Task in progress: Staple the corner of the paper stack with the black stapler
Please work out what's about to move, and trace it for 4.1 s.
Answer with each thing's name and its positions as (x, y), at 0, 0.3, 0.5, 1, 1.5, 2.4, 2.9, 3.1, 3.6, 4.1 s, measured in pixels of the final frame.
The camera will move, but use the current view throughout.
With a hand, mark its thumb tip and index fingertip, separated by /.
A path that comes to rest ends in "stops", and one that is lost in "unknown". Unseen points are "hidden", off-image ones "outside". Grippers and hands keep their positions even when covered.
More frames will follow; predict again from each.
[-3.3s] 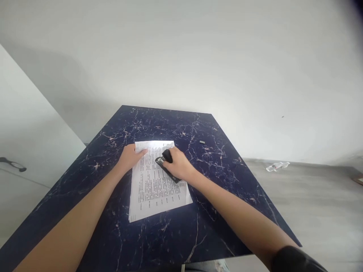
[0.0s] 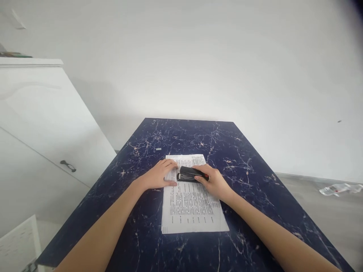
small strip of staples: (158, 149) (158, 149) (158, 149) (158, 149) (158, 149) (158, 149) (158, 149) (158, 149) (163, 158) hidden
small strip of staples: hidden hidden hidden (172, 163) (160, 152) (224, 157) (226, 154) stops
left hand: (177, 185)/(181, 168) (177, 185)/(181, 169) (176, 185)/(181, 163) (168, 156)/(175, 155) (160, 156)/(162, 146) (158, 154)/(158, 150) (158, 157)/(158, 155) (158, 157)/(161, 151) (162, 160)/(164, 156) (159, 157)/(163, 154)
right hand: (197, 175)/(191, 167) (205, 173)/(193, 166) (204, 173)/(194, 162) (197, 181)/(186, 175) (193, 184)/(192, 179) (226, 159)/(223, 160) (230, 159)/(225, 155) (231, 156)/(226, 153) (194, 186)/(188, 172) (196, 180)/(190, 168)

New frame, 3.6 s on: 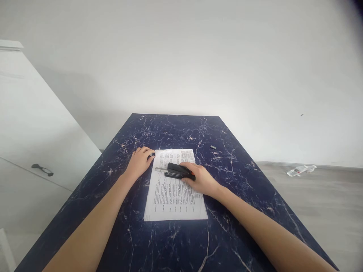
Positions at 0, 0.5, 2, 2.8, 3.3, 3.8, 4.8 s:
small strip of staples: (153, 154) hidden (161, 153) (170, 165) (170, 167) stops
left hand: (153, 156)/(154, 153) (149, 153)/(153, 150) (159, 156)/(162, 154) (166, 170)/(168, 165) (166, 171)/(168, 167) (165, 171)/(168, 170) (167, 171)/(168, 172)
right hand: (184, 179)/(179, 166) (186, 172)/(180, 162) stops

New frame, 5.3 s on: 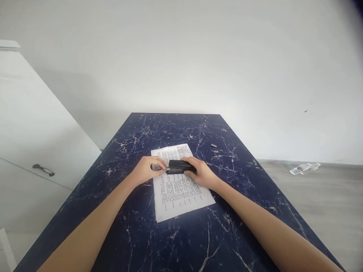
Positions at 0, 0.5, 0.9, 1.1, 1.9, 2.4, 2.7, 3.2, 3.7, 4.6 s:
printed paper stack: (179, 181) (179, 181) (179, 181) (179, 181) (179, 181) (179, 181) (179, 181) (167, 170) (164, 166) (166, 165)
black stapler with orange button: (181, 166) (181, 166) (181, 166) (181, 166) (180, 171) (182, 170) (206, 152) (206, 158) (203, 169) (195, 170)
left hand: (165, 170)/(166, 171) (164, 170)/(167, 171) (164, 170)/(166, 171) (164, 170)/(166, 171) (167, 174)/(172, 165) (170, 170)/(170, 158) (161, 161)/(152, 159) (150, 150)/(150, 149) (146, 148)/(145, 145) (149, 148)/(148, 144)
right hand: (187, 171)/(181, 162) (187, 171)/(181, 161) (187, 171)/(181, 162) (187, 170)/(181, 161) (185, 173)/(180, 166) (186, 172)/(183, 165) (206, 154)/(206, 149) (207, 162)/(205, 156) (204, 173)/(200, 167) (190, 161)/(184, 163)

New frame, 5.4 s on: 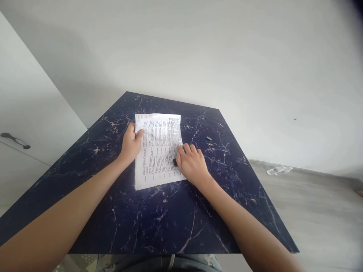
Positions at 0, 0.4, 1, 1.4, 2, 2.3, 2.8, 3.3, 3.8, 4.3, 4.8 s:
printed paper stack: (160, 151) (161, 152) (167, 159) (165, 161) (208, 178) (210, 180) (210, 180) (175, 169) (121, 168) (158, 177) (161, 175)
black stapler with orange button: (186, 162) (189, 158) (190, 148) (163, 145) (209, 167) (212, 169) (212, 169) (177, 157) (125, 152) (161, 162) (166, 158)
left hand: (143, 130)/(143, 125) (143, 129)/(144, 127) (151, 138)/(150, 138) (150, 138)/(145, 136) (148, 135)/(144, 136) (152, 142)/(140, 150) (152, 143)/(140, 150) (114, 119)/(111, 129) (71, 117)/(66, 130) (127, 124)/(122, 136) (153, 158)/(155, 151)
right hand: (179, 153)/(179, 149) (179, 154)/(179, 155) (187, 149)/(190, 146) (163, 147)/(163, 140) (207, 165)/(209, 155) (227, 151)/(223, 159) (212, 148)/(212, 141) (171, 137)/(175, 128) (121, 131)/(123, 122) (157, 153)/(150, 144) (169, 166)/(170, 162)

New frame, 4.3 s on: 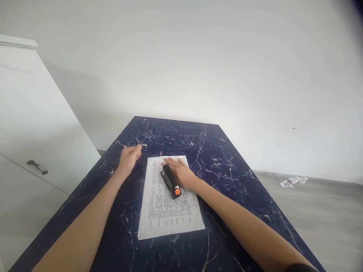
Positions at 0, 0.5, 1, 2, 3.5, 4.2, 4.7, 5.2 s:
black stapler with orange button: (171, 181) (176, 176) (172, 168) (172, 164) (174, 169) stops
small strip of staples: (145, 145) (145, 145) (145, 145) (145, 145) (145, 145) (145, 145) (144, 151) (158, 163)
left hand: (141, 148)/(136, 158) (164, 177)/(165, 171) (164, 177)/(165, 167) (161, 158)/(162, 152) (144, 152)/(143, 148) (148, 155)/(149, 149) (143, 153)/(146, 153) (159, 164)/(158, 162)
right hand: (167, 172)/(160, 164) (179, 184)/(180, 181) (182, 166)/(173, 162) (182, 172)/(171, 168) (202, 152)/(206, 158) (201, 153)/(203, 154) stops

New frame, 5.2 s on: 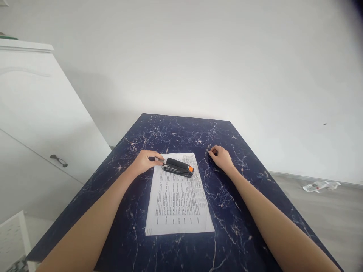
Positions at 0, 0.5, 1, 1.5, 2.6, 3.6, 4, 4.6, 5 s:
printed paper stack: (178, 193) (178, 193) (178, 193) (178, 193) (178, 193) (173, 180) stops
black stapler with orange button: (179, 168) (179, 168) (179, 168) (179, 168) (199, 155) (207, 179) (201, 180) stops
left hand: (163, 162)/(163, 159) (165, 167)/(166, 165) (165, 167)/(165, 166) (158, 167)/(163, 161) (169, 161)/(169, 155) (162, 152)/(161, 153) stops
right hand: (211, 152)/(211, 153) (211, 152)/(212, 154) (211, 152)/(211, 154) (191, 159)/(190, 158) (198, 159)/(199, 154) (203, 185)/(200, 178) (194, 173)/(203, 184) (194, 171)/(201, 186) (195, 173)/(199, 184)

